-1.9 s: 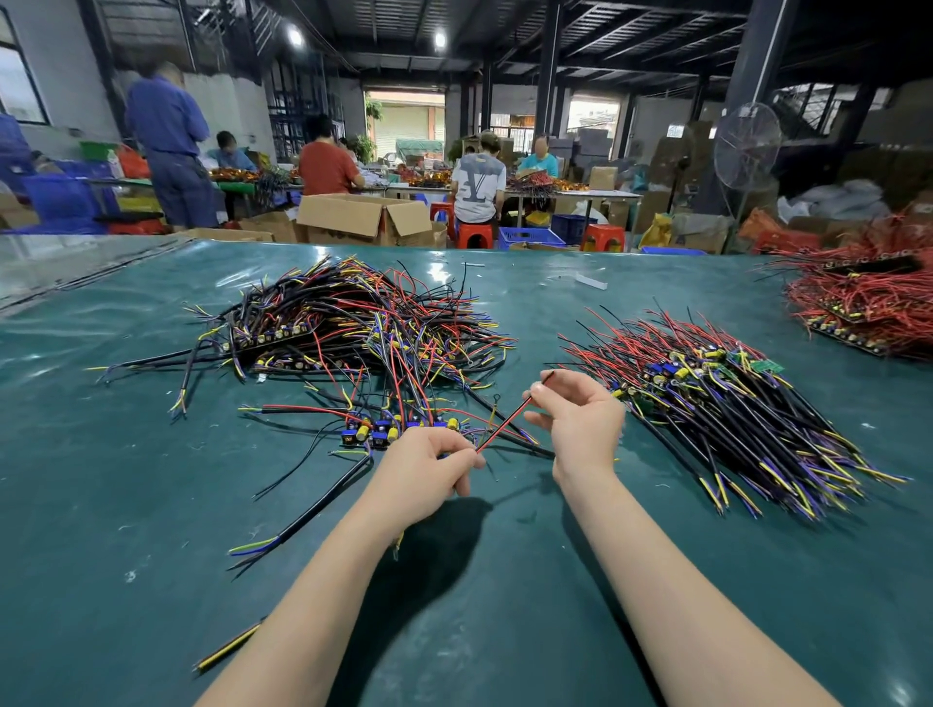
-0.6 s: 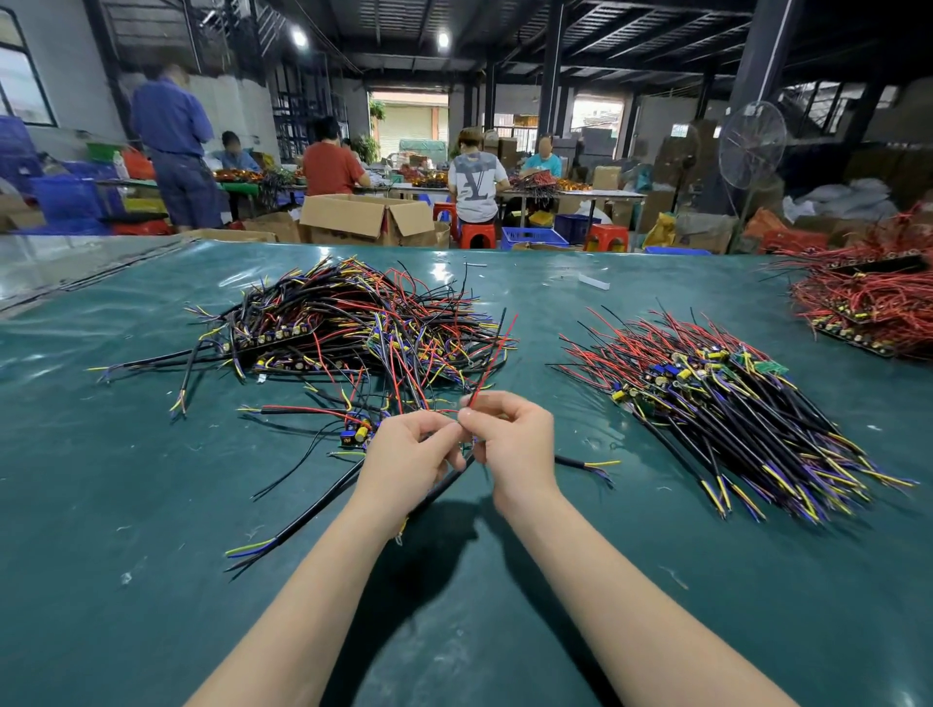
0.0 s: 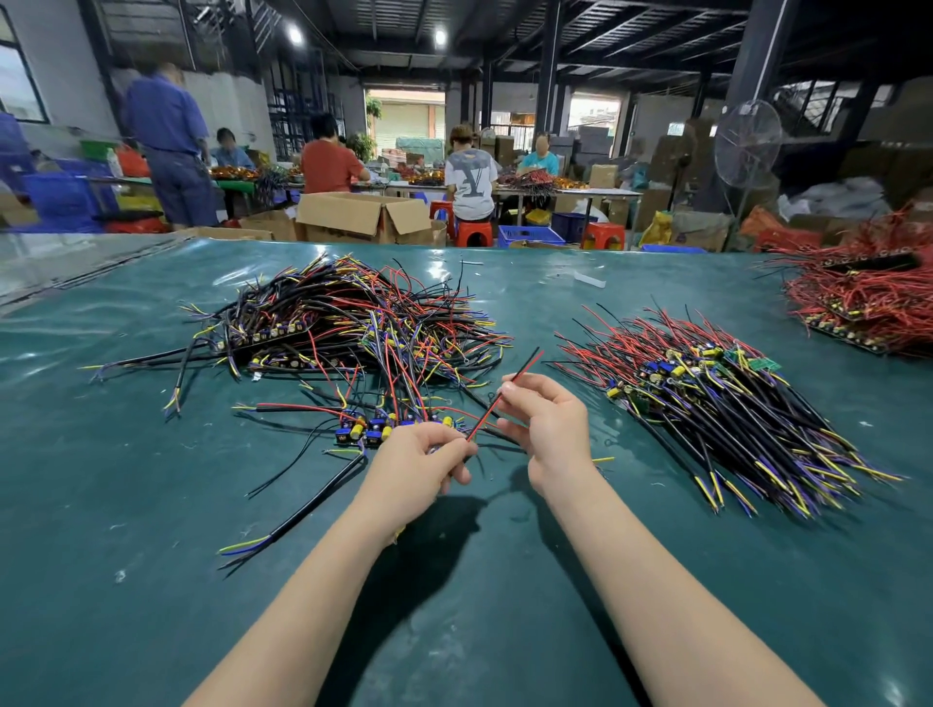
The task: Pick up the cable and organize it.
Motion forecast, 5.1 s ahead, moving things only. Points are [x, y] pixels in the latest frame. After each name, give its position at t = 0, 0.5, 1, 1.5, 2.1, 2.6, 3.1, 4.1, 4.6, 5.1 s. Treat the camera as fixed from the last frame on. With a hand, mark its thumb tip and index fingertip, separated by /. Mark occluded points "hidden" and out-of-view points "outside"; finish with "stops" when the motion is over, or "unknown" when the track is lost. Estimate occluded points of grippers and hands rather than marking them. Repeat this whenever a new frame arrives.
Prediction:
small circuit board with black cable and red/black leads: [458, 449] [473, 466] [481, 472] [400, 397] [407, 397] [405, 387] [401, 386] [417, 388] [412, 392] [429, 372]
left hand: [461, 442]/[475, 455] [479, 461]/[497, 474] [492, 493]/[495, 471] [419, 392]/[401, 387] [399, 378]/[398, 383] [396, 377]/[390, 373] [421, 389]/[403, 370] [433, 411]/[423, 387] [442, 411]/[442, 417] [437, 404]/[430, 405]
right hand: [496, 387]/[504, 380] [526, 386]/[538, 373] [563, 385]/[571, 383] [496, 387]/[494, 397] [454, 420]/[447, 415] [448, 395]/[443, 412] [435, 431]/[450, 440] [437, 428]/[430, 445] [431, 432]/[428, 452] [432, 435]/[437, 429]

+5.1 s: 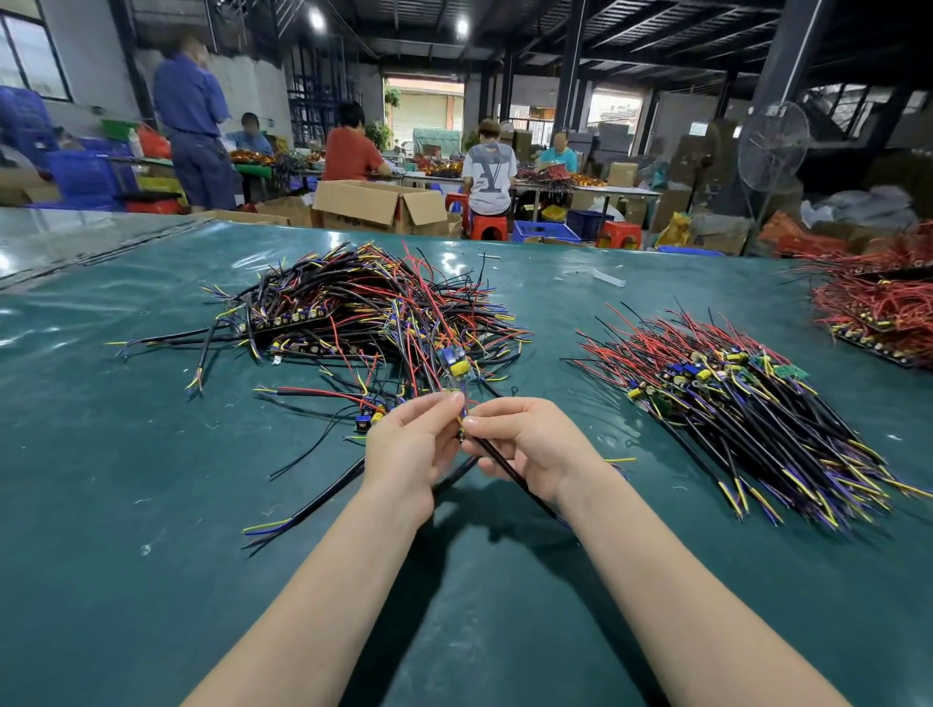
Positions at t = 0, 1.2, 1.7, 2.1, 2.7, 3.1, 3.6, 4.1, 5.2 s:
small circuit board with black cable and red/black leads: [455, 363] [497, 376] [510, 386] [510, 390] [503, 411] [491, 400] [499, 393] [514, 388] [516, 353]
left hand: [461, 395]/[455, 396] [468, 397]/[474, 409] [484, 427]/[493, 448] [462, 425]/[470, 441] [477, 411]/[474, 436] [471, 405]/[462, 419] [474, 414]/[480, 439] [473, 413]/[479, 441] [482, 399]/[497, 415]
right hand: [456, 427]/[462, 421] [468, 396]/[480, 366] [474, 397]/[501, 377] [481, 391]/[495, 385] [472, 400]/[488, 403] [467, 398]/[477, 393] [469, 406]/[489, 373] [482, 397]/[504, 374] [483, 366]/[471, 382]

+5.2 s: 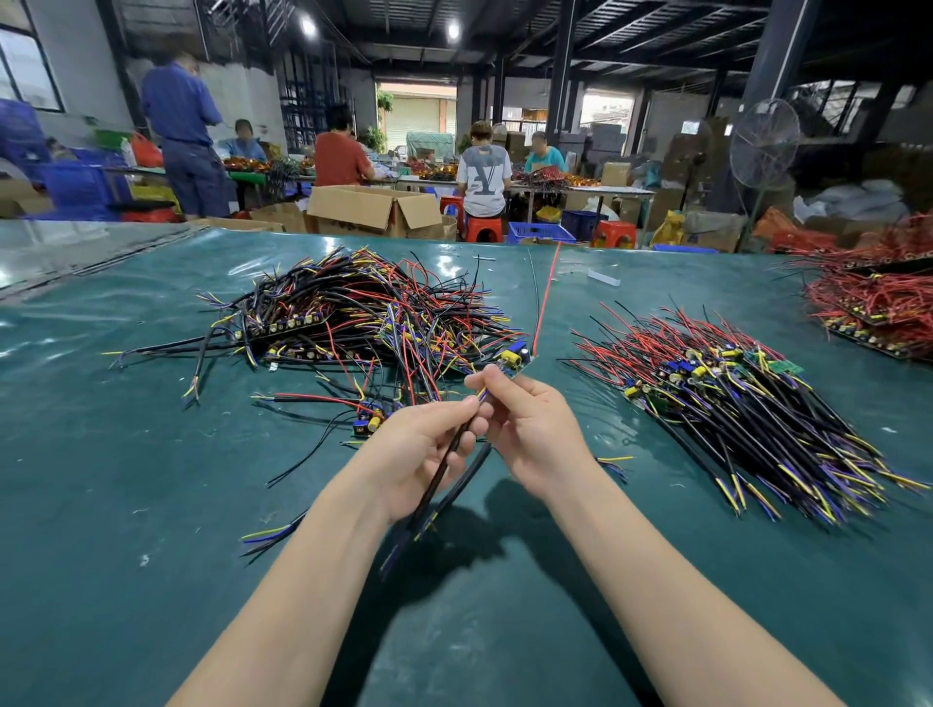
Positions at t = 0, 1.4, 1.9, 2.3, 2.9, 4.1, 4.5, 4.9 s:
small circuit board with black cable and red/black leads: [512, 354] [574, 344] [613, 362] [614, 367] [553, 350] [428, 422] [430, 426] [436, 412]
left hand: [479, 400]/[493, 416] [496, 426]/[509, 451] [491, 464]/[499, 488] [534, 497]/[529, 517] [509, 425]/[521, 453] [362, 370]/[360, 375] [301, 367]/[304, 376] [283, 361]/[280, 369]
right hand: [478, 367]/[467, 384] [539, 344]/[530, 364] [589, 352]/[578, 364] [585, 356]/[574, 370] [527, 351]/[521, 376] [456, 438]/[464, 455] [456, 431]/[479, 454] [465, 421]/[476, 447]

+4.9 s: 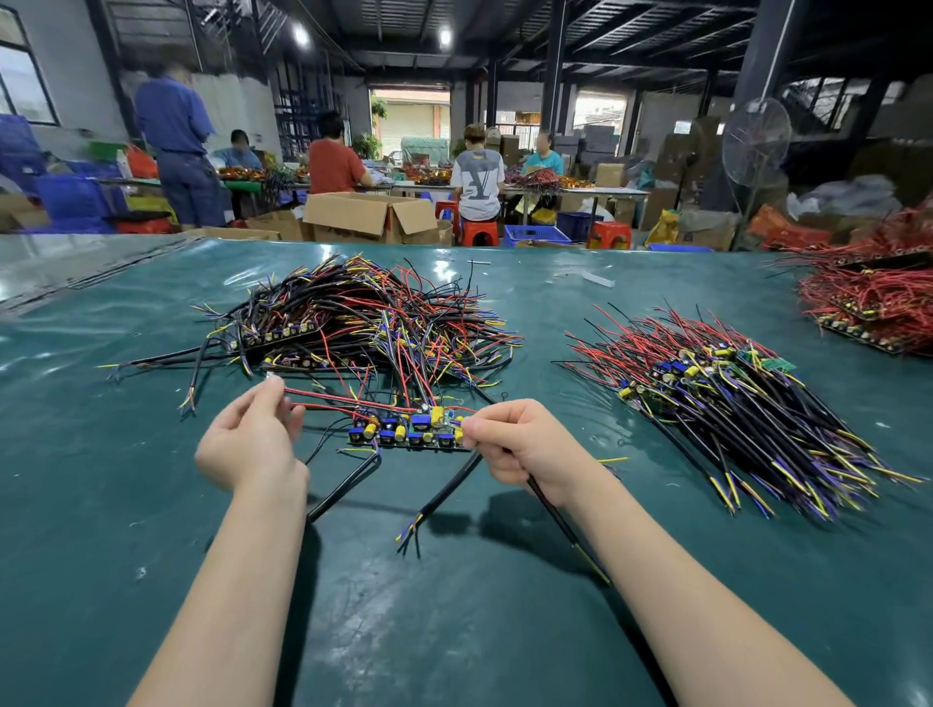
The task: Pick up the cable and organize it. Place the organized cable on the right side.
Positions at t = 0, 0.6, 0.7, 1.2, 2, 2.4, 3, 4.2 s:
small circuit board with black cable and red/black leads: [430, 418] [431, 392] [425, 394] [414, 371] [376, 370] [374, 366] [281, 362] [421, 328]
left hand: [276, 371]/[273, 379] [455, 398]/[455, 402] [448, 404]/[444, 400] [423, 387]/[395, 351] [384, 372]/[381, 374] [385, 372]/[376, 372] [298, 357]/[293, 368] [399, 331]/[442, 332]
right hand: [458, 427]/[469, 453] [454, 407]/[456, 432] [449, 412]/[449, 434] [430, 428]/[432, 445] [419, 462]/[425, 475] [414, 473]/[425, 489] [446, 443]/[456, 450] [420, 338]/[411, 324]

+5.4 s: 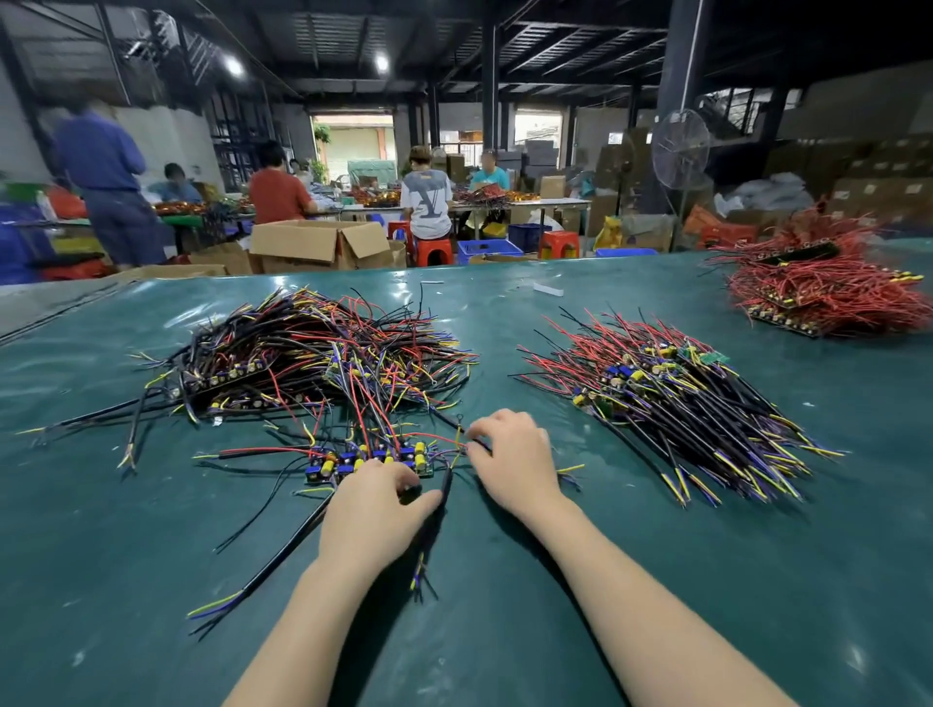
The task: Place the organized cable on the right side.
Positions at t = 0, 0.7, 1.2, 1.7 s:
strip of joined circuit boards with cables: [367, 462] [384, 485] [386, 469] [339, 474]
left hand: [434, 479]/[421, 472] [379, 472]/[361, 448] [359, 448]/[351, 441] [324, 415]/[342, 423]
right hand: [483, 427]/[474, 418] [439, 478]/[428, 495] [418, 494]/[422, 472] [428, 460]/[402, 451]

